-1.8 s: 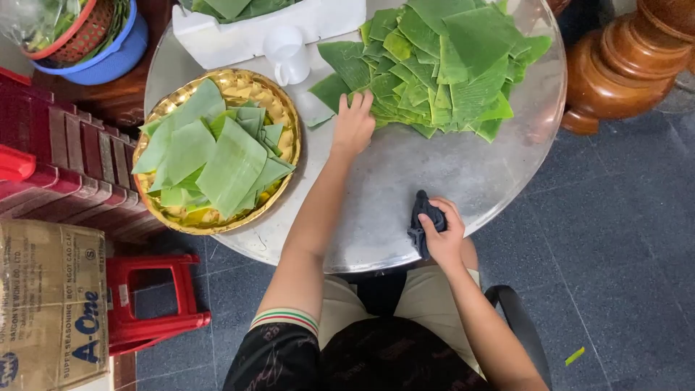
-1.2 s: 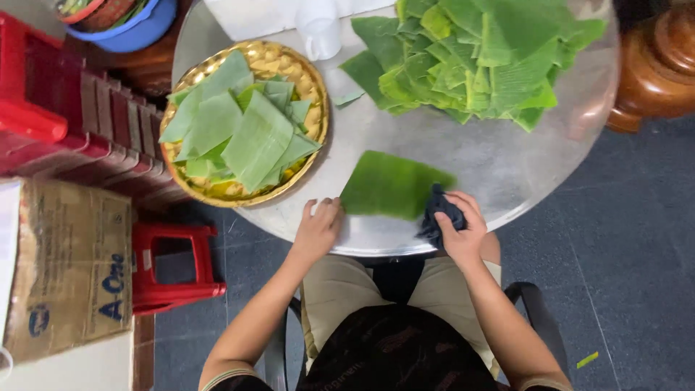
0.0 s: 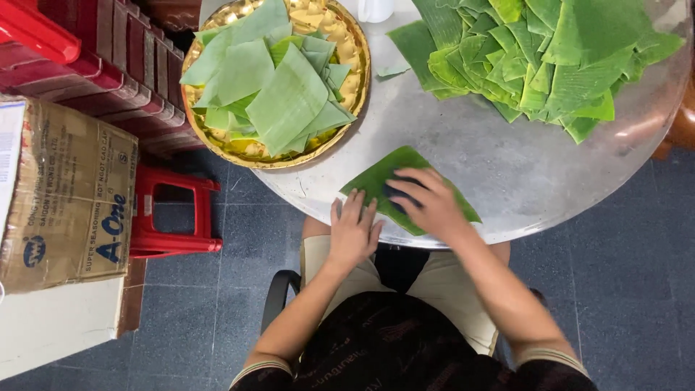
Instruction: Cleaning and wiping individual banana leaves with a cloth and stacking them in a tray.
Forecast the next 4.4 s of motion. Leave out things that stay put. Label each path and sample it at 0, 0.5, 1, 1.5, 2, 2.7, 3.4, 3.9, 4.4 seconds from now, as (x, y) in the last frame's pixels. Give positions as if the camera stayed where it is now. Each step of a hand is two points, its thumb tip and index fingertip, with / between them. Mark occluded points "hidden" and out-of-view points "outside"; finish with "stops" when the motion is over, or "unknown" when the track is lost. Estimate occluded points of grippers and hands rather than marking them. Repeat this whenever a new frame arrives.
dark blue cloth: (399, 192) (432, 146) (476, 166) (542, 248) (440, 185) (405, 173) (427, 149) (402, 152) (395, 178)
left hand: (382, 221)/(376, 200) (380, 221)/(376, 205) (393, 227)/(397, 212) (427, 210)/(430, 207) (377, 205)/(363, 170) (385, 215)/(372, 175) stops
right hand: (392, 196)/(386, 183) (418, 149)/(419, 137) (468, 166)/(473, 151) (586, 242)/(561, 218) (426, 192)/(429, 175) (371, 166)/(372, 156) (398, 142)/(400, 135) (390, 145)/(390, 135) (391, 196)/(395, 185)

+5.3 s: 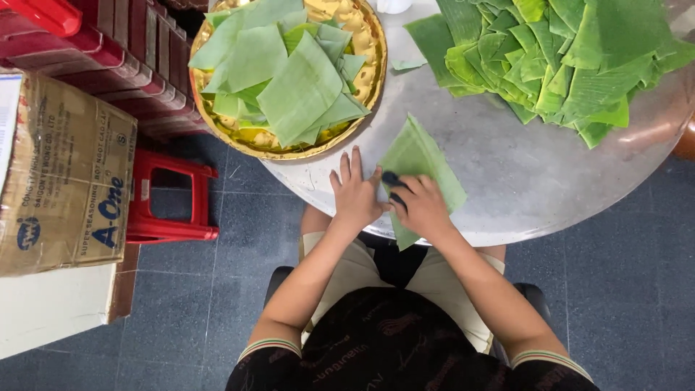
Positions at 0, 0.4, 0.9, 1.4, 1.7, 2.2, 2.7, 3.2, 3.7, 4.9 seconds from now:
dark blue cloth: (395, 188) (396, 232) (393, 187) (414, 180) (441, 178) (436, 230) (417, 171) (438, 125) (444, 145) (503, 146)
left hand: (393, 212)/(379, 171) (389, 205)/(380, 174) (393, 230)/(377, 170) (395, 236)/(378, 170) (397, 239)/(377, 172) (391, 241)/(377, 170) (402, 244)/(376, 174) (401, 247)/(377, 174) (400, 244)/(377, 171) (392, 171)/(372, 156)
right hand: (393, 202)/(392, 192) (396, 247)/(394, 241) (394, 208)/(388, 189) (417, 200)/(409, 184) (437, 195)/(428, 177) (409, 258)/(400, 248) (393, 193)/(385, 170) (433, 136)/(435, 118) (435, 156)/(437, 137) (494, 152)/(506, 136)

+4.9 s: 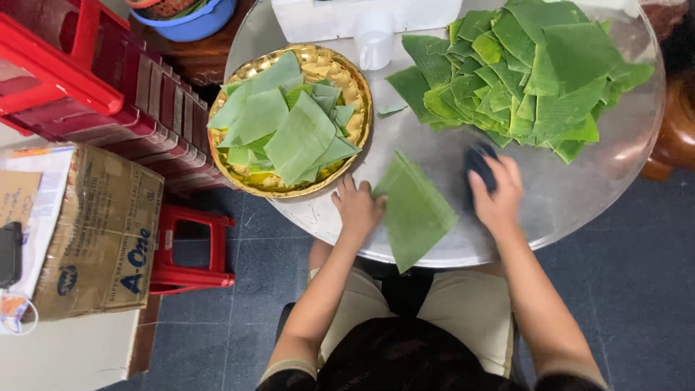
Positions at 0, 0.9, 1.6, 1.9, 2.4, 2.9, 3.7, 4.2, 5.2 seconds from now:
dark blue cloth: (481, 167) (491, 203) (492, 204) (491, 203) (491, 200) (486, 199) (483, 198) (484, 199) (444, 200)
diamond-shaped banana leaf piece: (414, 209) (266, 109) (257, 136) (251, 118) (296, 75) stops
left hand: (387, 200)/(368, 189) (217, 121)/(220, 127) (232, 142)/(225, 147) (218, 92)/(218, 94) (285, 59)/(300, 17) (405, 120)/(404, 111) (467, 126)/(481, 117) (485, 108)/(483, 111) (391, 230)/(388, 217)
right hand: (474, 173)/(482, 158) (485, 209)/(494, 198) (484, 211)/(493, 199) (484, 211)/(491, 199) (485, 209)/(494, 195) (478, 206)/(486, 194) (475, 209)/(482, 193) (477, 208)/(483, 193) (435, 210)/(441, 193)

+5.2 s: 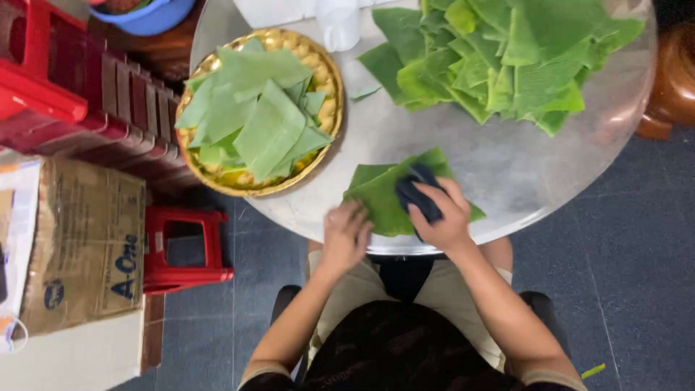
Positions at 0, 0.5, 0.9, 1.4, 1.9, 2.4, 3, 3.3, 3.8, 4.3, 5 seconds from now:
dark blue cloth: (419, 192) (388, 173) (362, 182) (376, 216) (412, 225) (414, 194) (404, 201) (497, 209) (537, 247) (567, 248) (371, 199)
large rounded triangular banana leaf piece: (404, 199) (409, 202) (411, 204) (414, 198) (412, 198) (417, 204) (411, 198) (419, 205) (420, 214) (453, 165) (400, 190)
left hand: (371, 224)/(367, 211) (347, 207)/(348, 199) (345, 211)/(350, 202) (350, 214)/(355, 204) (368, 214)/(371, 200) (381, 218)/(376, 201) (382, 218)/(377, 201) (383, 218)/(378, 201) (410, 177)/(410, 172) (386, 200)/(399, 201) (363, 227)/(331, 177)
right hand: (411, 203)/(416, 185) (384, 189)/(380, 172) (372, 201)/(360, 187) (381, 227)/(374, 214) (410, 242)/(399, 234) (404, 208)/(405, 196) (398, 218)/(394, 202) (490, 225)/(498, 210) (529, 250)/(544, 245) (564, 249)/(579, 243) (367, 213)/(360, 201)

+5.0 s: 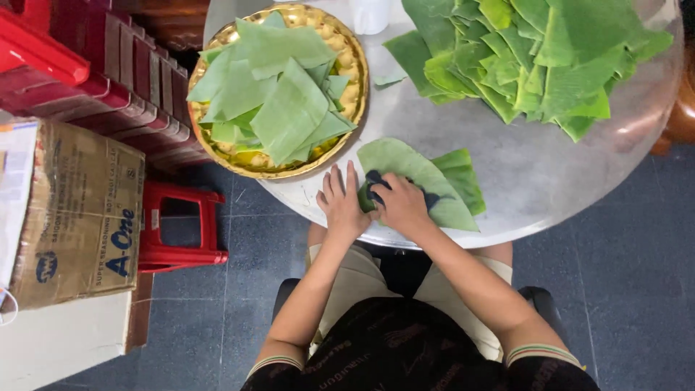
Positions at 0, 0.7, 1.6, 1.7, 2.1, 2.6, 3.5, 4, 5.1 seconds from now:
dark blue cloth: (386, 189) (390, 124) (396, 161) (394, 168) (399, 174) (416, 218) (408, 198) (398, 187) (401, 190)
large rounded triangular banana leaf piece: (418, 182) (405, 188) (413, 187) (417, 185) (417, 183) (409, 181) (414, 182) stops
left hand: (377, 217)/(349, 163) (387, 218)/(367, 158) (385, 217)/(359, 155) (384, 216)/(358, 154) (384, 216)/(359, 153) (375, 218)/(358, 154) (379, 222)/(360, 156) (378, 222)/(365, 165) (377, 223)/(364, 168)
right hand: (381, 204)/(374, 190) (386, 134)/(384, 123) (382, 170)/(372, 152) (380, 179)/(366, 164) (383, 183)/(370, 170) (400, 239)/(392, 241) (390, 200)/(382, 186) (379, 187)/(371, 171) (380, 204)/(376, 177)

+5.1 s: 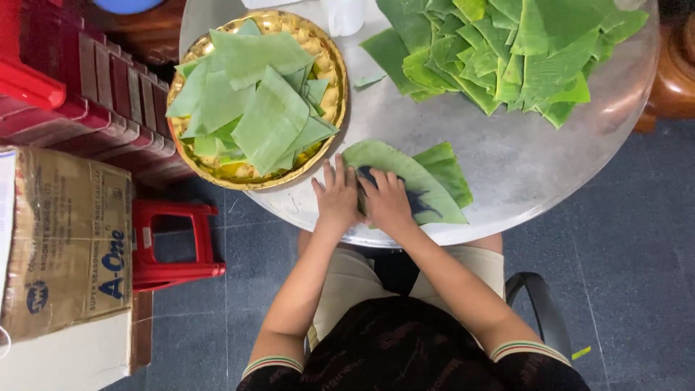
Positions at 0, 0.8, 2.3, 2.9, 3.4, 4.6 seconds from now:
dark blue cloth: (389, 189) (384, 190) (495, 203) (493, 207) (410, 198) (429, 235)
large rounded triangular banana leaf piece: (402, 181) (400, 177) (310, 97) (278, 114) stops
bright green square banana leaf piece: (446, 171) (446, 171) (446, 171) (446, 171) (430, 181) (430, 195)
left hand: (367, 225)/(349, 170) (364, 222)/(350, 169) (245, 105)/(252, 106) (334, 193)/(328, 182) (400, 234)/(376, 172) (389, 220)/(394, 171)
right hand: (369, 205)/(362, 178) (364, 192)/(356, 175) (492, 192)/(493, 185) (500, 189)/(505, 179) (396, 203)/(389, 193) (406, 246)/(404, 243)

